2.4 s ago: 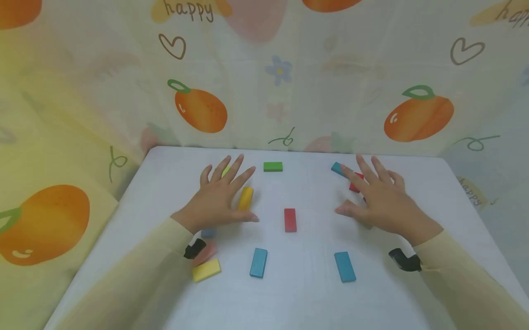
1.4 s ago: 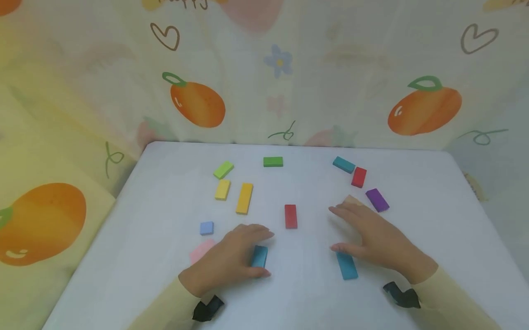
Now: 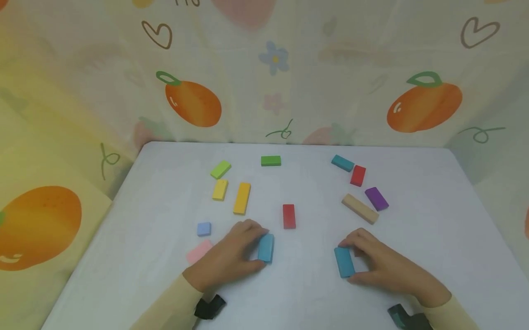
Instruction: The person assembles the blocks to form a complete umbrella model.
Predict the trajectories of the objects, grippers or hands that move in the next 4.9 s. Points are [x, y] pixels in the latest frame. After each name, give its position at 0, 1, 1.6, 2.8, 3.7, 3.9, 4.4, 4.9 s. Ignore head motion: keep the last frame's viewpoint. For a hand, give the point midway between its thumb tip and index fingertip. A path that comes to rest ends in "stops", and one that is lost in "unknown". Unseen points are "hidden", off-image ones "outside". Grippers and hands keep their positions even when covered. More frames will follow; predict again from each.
blue rectangular block: [265, 247] [288, 243] [289, 229] stops
blue rectangular block: [345, 262] [330, 263] [303, 261] [293, 254] stops
red rectangular block: [289, 216] [289, 216] [290, 204] stops
left hand: [263, 248] [284, 242] [284, 229] [284, 220] stops
right hand: [336, 262] [322, 264] [297, 260] [294, 255] stops

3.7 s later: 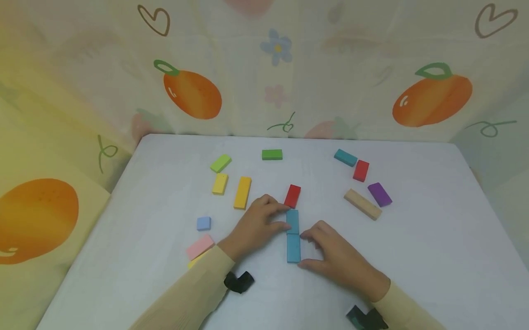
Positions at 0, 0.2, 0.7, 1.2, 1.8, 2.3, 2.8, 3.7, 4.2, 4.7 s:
left hand: [285, 217] [285, 217] [285, 217] [286, 216] [290, 250] [289, 249] unknown
right hand: [295, 250] [295, 250] [294, 250] [294, 250] [306, 221] [287, 191] [286, 193] [284, 196] stops

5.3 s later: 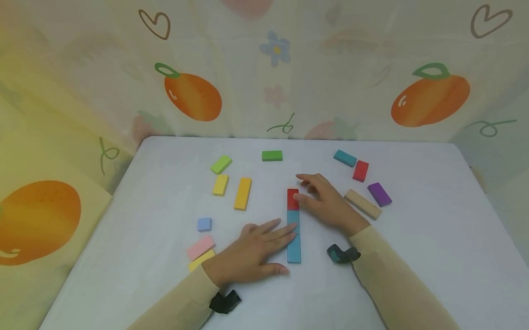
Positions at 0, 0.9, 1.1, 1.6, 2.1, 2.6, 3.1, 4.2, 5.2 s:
long natural wood block: [363, 204] [363, 204] [363, 204] [363, 204] [361, 203] [360, 202] [357, 199] [325, 190] [312, 184]
right hand: [291, 187] [354, 164] [359, 169] [359, 187] [352, 199] [352, 200] [349, 197] [316, 187] [302, 182]

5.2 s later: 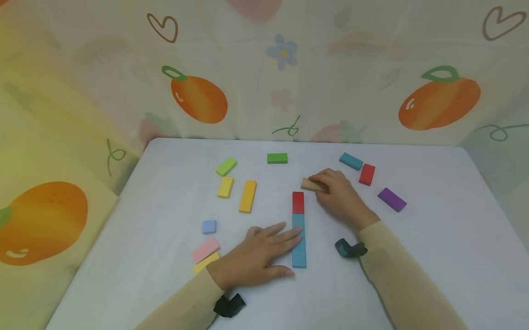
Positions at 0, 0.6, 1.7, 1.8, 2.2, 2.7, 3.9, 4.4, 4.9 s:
right hand: [307, 185] [304, 186] [303, 188] [303, 188] [304, 188] [303, 188] [296, 192] stops

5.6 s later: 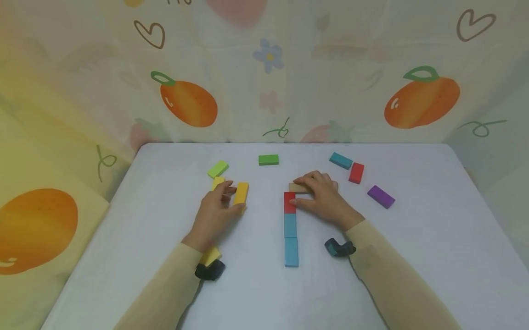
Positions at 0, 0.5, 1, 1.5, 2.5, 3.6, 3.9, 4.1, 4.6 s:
long orange-yellow block: [241, 197] [239, 197] [238, 202] [246, 189] [269, 187] [272, 188] stops
left hand: [234, 193] [232, 198] [231, 202] [240, 190] [264, 186] [268, 187] stops

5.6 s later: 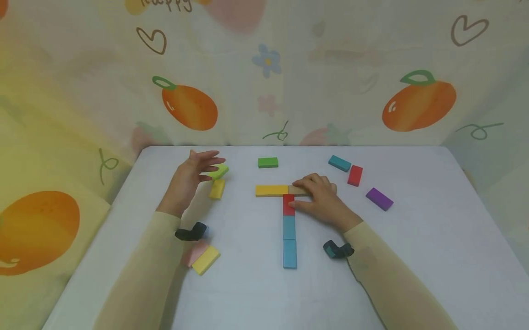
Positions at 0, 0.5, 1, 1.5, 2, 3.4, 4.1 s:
short yellow block: [217, 190] [217, 190] [217, 190] [217, 190] [218, 191] [247, 184] [250, 183]
left hand: [206, 152] [204, 168] [214, 188] [215, 191] [216, 192] [245, 184] [245, 183]

